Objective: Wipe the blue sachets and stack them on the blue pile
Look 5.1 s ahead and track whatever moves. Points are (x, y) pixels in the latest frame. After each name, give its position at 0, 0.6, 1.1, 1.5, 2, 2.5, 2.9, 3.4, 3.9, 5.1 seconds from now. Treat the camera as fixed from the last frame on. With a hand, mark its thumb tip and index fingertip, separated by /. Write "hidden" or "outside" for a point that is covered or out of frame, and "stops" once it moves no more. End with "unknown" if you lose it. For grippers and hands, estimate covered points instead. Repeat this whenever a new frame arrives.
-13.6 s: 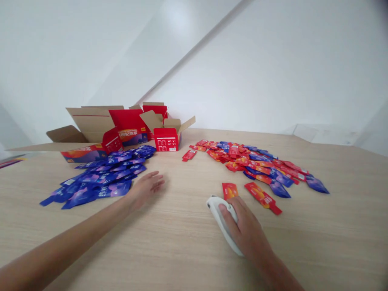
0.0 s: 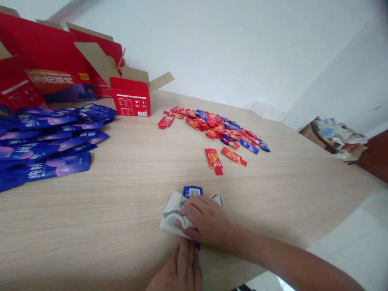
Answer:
white cloth: (176, 215) (201, 173) (212, 172) (211, 172) (209, 174) (210, 174) (213, 172) (207, 178) (206, 179) hidden
blue sachet: hidden (194, 210) (191, 213) (178, 218) (169, 221) (165, 207) (155, 186) (109, 116) (99, 106) hidden
right hand: (179, 226)/(182, 219) (205, 167)/(206, 166) (216, 163)/(217, 162) (214, 165)/(214, 163) (212, 166)/(212, 165) (213, 165)/(212, 163) (216, 163)/(215, 161) (207, 169)/(206, 170) (206, 172)/(203, 171) unknown

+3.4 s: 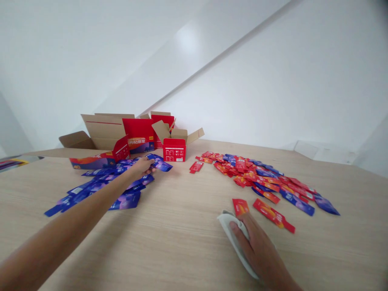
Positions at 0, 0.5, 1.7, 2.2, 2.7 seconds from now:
white cloth: (235, 238) (233, 238) hidden hidden (219, 280)
blue sachet: (159, 164) (156, 157) hidden hidden hidden
blue sachet: (297, 203) (297, 203) (297, 203) (301, 203) (307, 205)
left hand: (158, 156)/(157, 157) (157, 149)/(158, 151) (314, 227)/(317, 216) (315, 220)/(312, 210) (308, 205)/(310, 199)

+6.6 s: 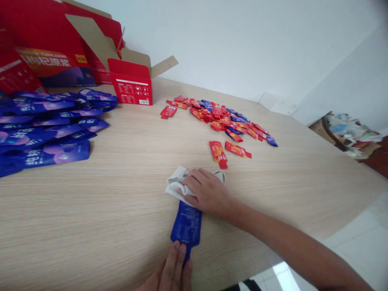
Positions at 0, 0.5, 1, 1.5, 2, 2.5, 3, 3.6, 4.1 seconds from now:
white cloth: (181, 185) (169, 221) (202, 161) (215, 159) (219, 157) (221, 156) (217, 162) (187, 189) (197, 176)
blue sachet: hidden hidden (189, 219) (190, 214) (197, 204) (194, 198) (205, 197) (201, 210) (198, 203)
right hand: (183, 191)/(184, 185) (173, 235)/(176, 225) (208, 155)/(207, 152) (220, 153)/(218, 151) (224, 151)/(221, 149) (226, 149)/(223, 148) (219, 154)/(217, 153) (187, 196)/(188, 188) (198, 185)/(198, 179)

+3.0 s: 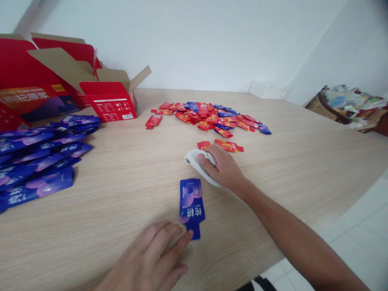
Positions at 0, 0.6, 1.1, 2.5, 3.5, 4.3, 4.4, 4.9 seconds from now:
white cloth: (201, 166) (175, 198) (179, 185) (167, 217) (204, 170) (206, 171) (205, 173) (203, 177)
blue sachet: (192, 205) (191, 218) (187, 212) (184, 198) (187, 209) (131, 177) (109, 169) (71, 119)
left hand: (182, 268)/(193, 236) (185, 275)/(199, 240) (185, 279)/(195, 244) (190, 283)/(193, 247) (194, 251)/(188, 207) (136, 178)/(138, 183) (117, 170)/(121, 173) (65, 104)/(76, 109)
right hand: (201, 158)/(201, 156) (175, 206)/(176, 198) (180, 194)/(181, 187) (173, 226)/(174, 217) (205, 161)/(207, 158) (209, 161)/(209, 159) (207, 162)/(207, 160) (203, 167)/(201, 163)

